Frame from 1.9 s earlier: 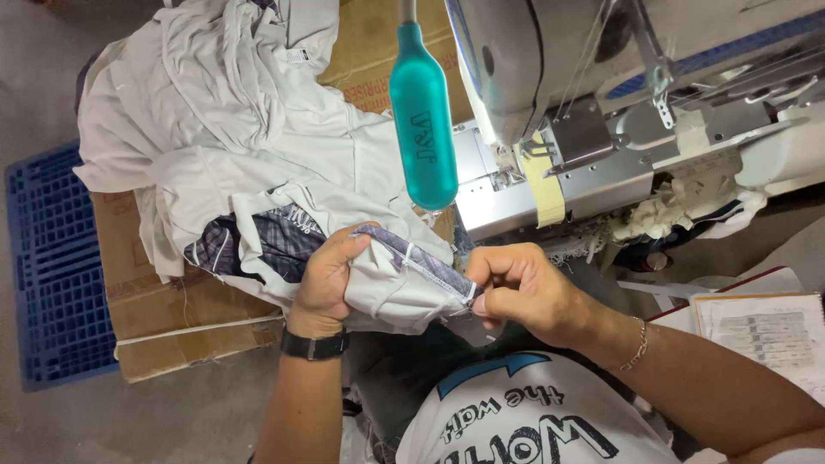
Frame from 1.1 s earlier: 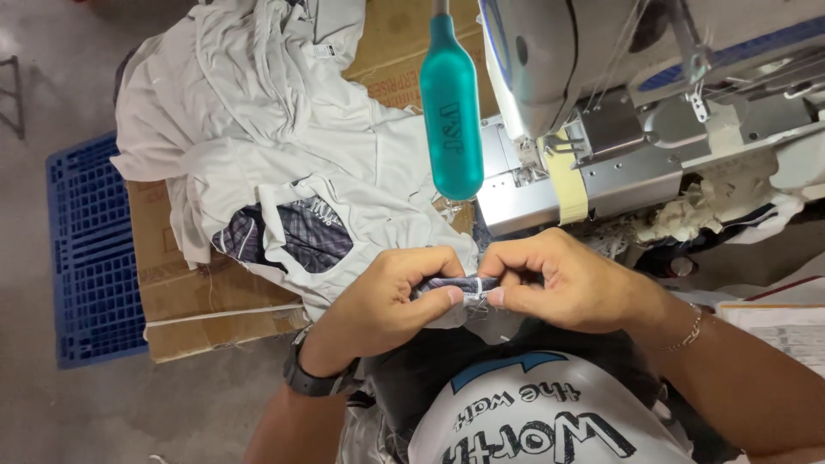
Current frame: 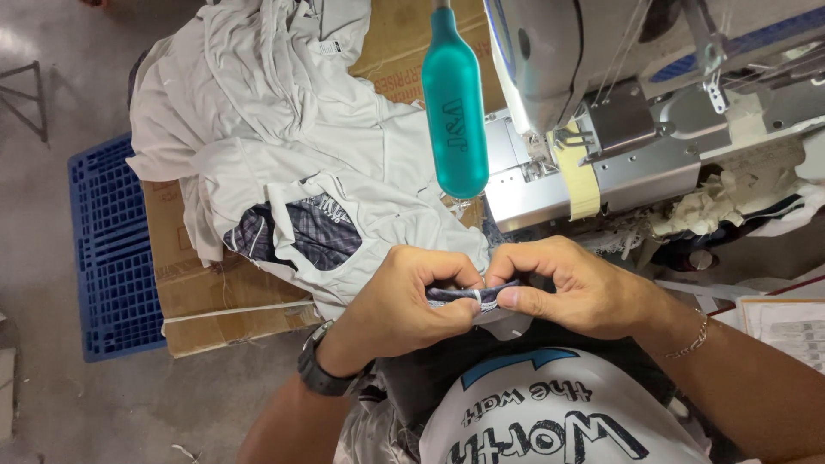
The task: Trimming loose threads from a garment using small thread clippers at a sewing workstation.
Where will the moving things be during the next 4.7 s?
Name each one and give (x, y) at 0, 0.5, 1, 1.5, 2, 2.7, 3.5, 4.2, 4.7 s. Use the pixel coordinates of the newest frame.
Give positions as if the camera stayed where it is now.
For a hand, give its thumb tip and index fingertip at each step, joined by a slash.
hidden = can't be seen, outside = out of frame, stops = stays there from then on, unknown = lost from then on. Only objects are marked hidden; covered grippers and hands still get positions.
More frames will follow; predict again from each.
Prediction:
white shirt with purple plaid pattern: (367, 213) (367, 213) (365, 211) (363, 211) (362, 213) (365, 212) (367, 211) (364, 209) (351, 206)
left hand: (477, 306)/(474, 311) (478, 297)/(471, 299) (461, 296)/(466, 294) (472, 289)/(465, 294) (469, 294)/(466, 295) (471, 286)/(473, 289) (470, 283)/(468, 280) (476, 283)/(474, 284) (417, 310)/(410, 296)
right hand: (495, 291)/(503, 305) (490, 287)/(499, 298) (494, 274)/(495, 282) (483, 283)/(489, 284) (481, 286)/(485, 291) (487, 281)/(487, 281) (489, 278)/(483, 278) (486, 290)/(479, 283) (504, 303)/(500, 301)

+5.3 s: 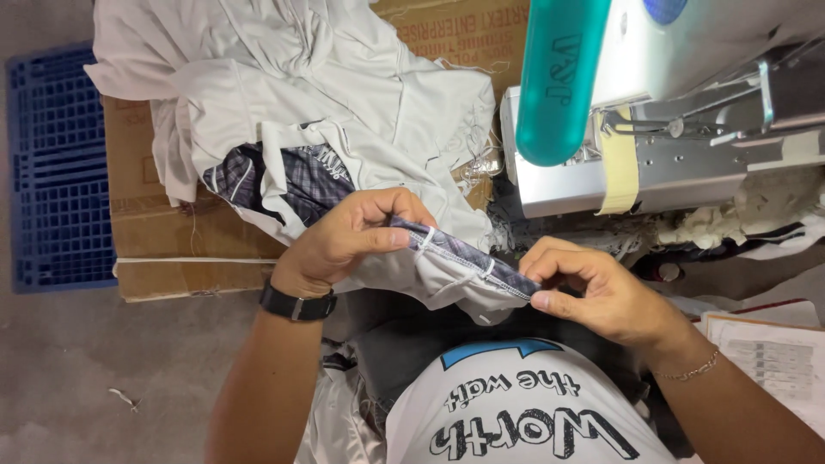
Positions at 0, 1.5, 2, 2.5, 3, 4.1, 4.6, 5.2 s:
white shirt with purple plaid pattern: (358, 168) (336, 178) (358, 175) (365, 180) stops
left hand: (410, 236)/(400, 234) (425, 195)/(422, 212) (476, 219)/(479, 230) (479, 306)/(478, 301) (480, 290)/(482, 290) (470, 294)/(476, 287) (466, 283)/(473, 283) (467, 284)/(475, 284)
right hand: (529, 295)/(527, 294) (473, 372)/(462, 363) (485, 301)/(485, 312) (505, 289)/(505, 293) (503, 291)/(511, 300) (501, 281)/(497, 299) (495, 278)/(495, 298) (496, 284)/(496, 305)

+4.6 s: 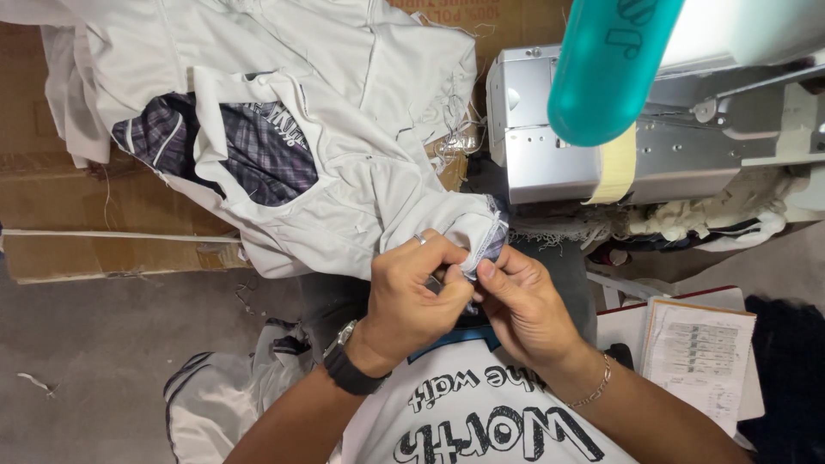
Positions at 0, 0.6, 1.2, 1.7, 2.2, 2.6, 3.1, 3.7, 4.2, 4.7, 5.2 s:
white shirt with purple plaid pattern: (335, 148) (340, 146) (337, 148) (337, 149) (341, 150) (347, 151) (345, 140) (338, 142) (339, 146) (332, 115) (346, 139)
left hand: (455, 267)/(463, 268) (455, 268)/(464, 268) (458, 267)/(462, 271) (456, 269)/(465, 271) (463, 272)/(475, 264) (435, 241)/(459, 212) (488, 258)/(475, 258) (412, 266)/(403, 221) (379, 291)/(414, 227) (348, 254)/(381, 160) (409, 259)/(435, 268)
right hand: (482, 260)/(480, 282) (482, 266)/(480, 289) (479, 265)/(478, 288) (481, 266)/(475, 290) (485, 260)/(483, 280) (490, 271)/(489, 277) (468, 303)/(474, 284) (504, 302)/(507, 300) (551, 299)/(554, 293) (566, 301)/(560, 270) (588, 258)/(595, 259)

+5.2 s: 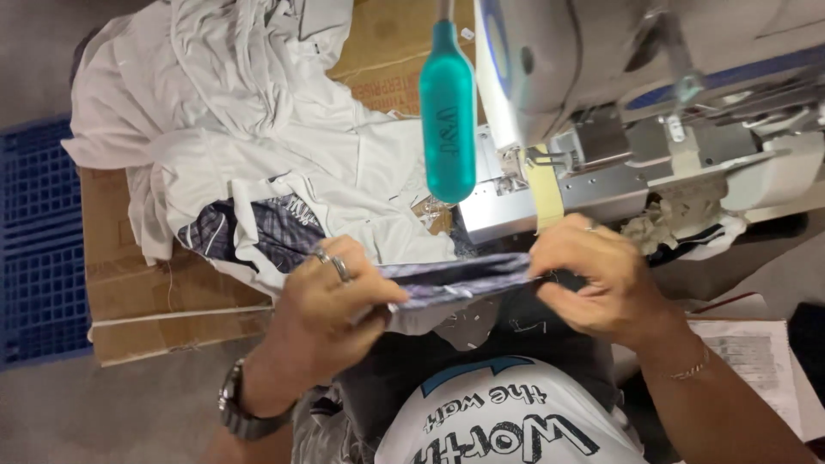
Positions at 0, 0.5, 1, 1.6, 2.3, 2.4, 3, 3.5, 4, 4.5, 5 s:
left hand: (389, 294)/(402, 296) (416, 308)/(415, 323) (412, 313)/(415, 325) (485, 343)/(468, 275) (465, 284)/(463, 296) (464, 281)/(464, 294) (502, 237)/(516, 217) (591, 165)/(605, 116) (595, 153)/(597, 157) (644, 207)/(660, 170) (638, 117)/(631, 112)
right hand: (535, 276)/(535, 275) (588, 260)/(579, 279) (579, 264)/(573, 282) (513, 287)/(549, 277) (507, 291)/(509, 253) (510, 292)/(508, 255) (530, 288)/(528, 258) (540, 297)/(544, 257) (533, 294)/(539, 270) (522, 317)/(542, 271) (532, 314)/(549, 274)

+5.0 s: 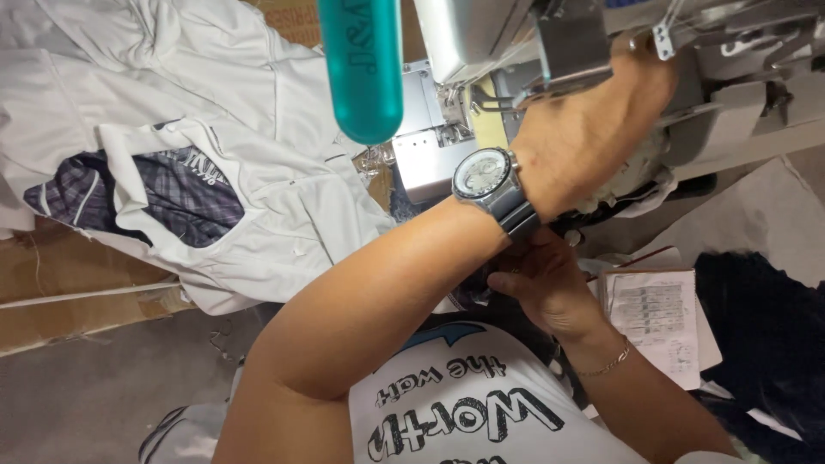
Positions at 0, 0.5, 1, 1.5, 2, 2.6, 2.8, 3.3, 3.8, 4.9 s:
small metal thread clippers: hidden hidden hidden hidden (367, 308) (327, 267) (328, 266) (325, 264) (328, 269) (330, 269)
left hand: (616, 56)/(606, 49) (616, 114)/(634, 108) (617, 139)/(606, 131) (566, 230)/(569, 243) (419, 308)/(412, 319) (373, 267)/(356, 286) (374, 268)/(357, 285) (363, 269)/(363, 280) (372, 281)/(376, 281) (394, 288)/(388, 276)
right hand: (491, 283)/(509, 240) (487, 277)/(496, 236) (489, 275)/(497, 235) (504, 273)/(504, 236) (467, 286)/(462, 276) (463, 288)/(459, 288) (465, 285)/(456, 285) (489, 271)/(477, 262) (507, 272)/(492, 264) (501, 269)/(487, 259)

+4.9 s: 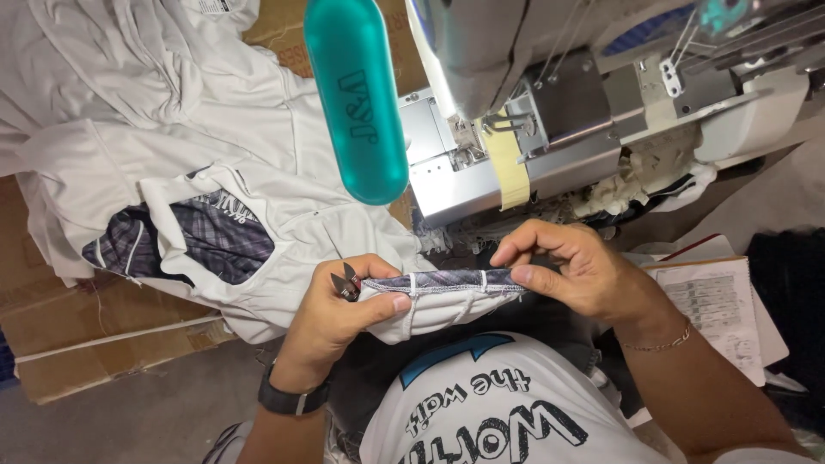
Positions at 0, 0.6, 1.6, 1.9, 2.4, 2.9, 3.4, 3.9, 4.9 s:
small metal thread clippers: (348, 286) (330, 274) (316, 252) (323, 263) (463, 410) (428, 317) (438, 303) (457, 302) (457, 312)
left hand: (410, 299)/(404, 288) (395, 285)/(386, 269) (356, 244)/(354, 248) (364, 258)/(366, 262) (461, 359)/(494, 341) (469, 332)/(428, 271) (452, 308)/(445, 276) (458, 313)/(454, 277) (458, 323)/(456, 286)
right hand: (512, 272)/(498, 262) (510, 282)/(490, 261) (496, 278)/(481, 260) (496, 274)/(479, 257) (496, 264)/(478, 252) (493, 284)/(483, 242) (495, 283)/(478, 240) (489, 293)/(477, 243) (488, 301)/(478, 251)

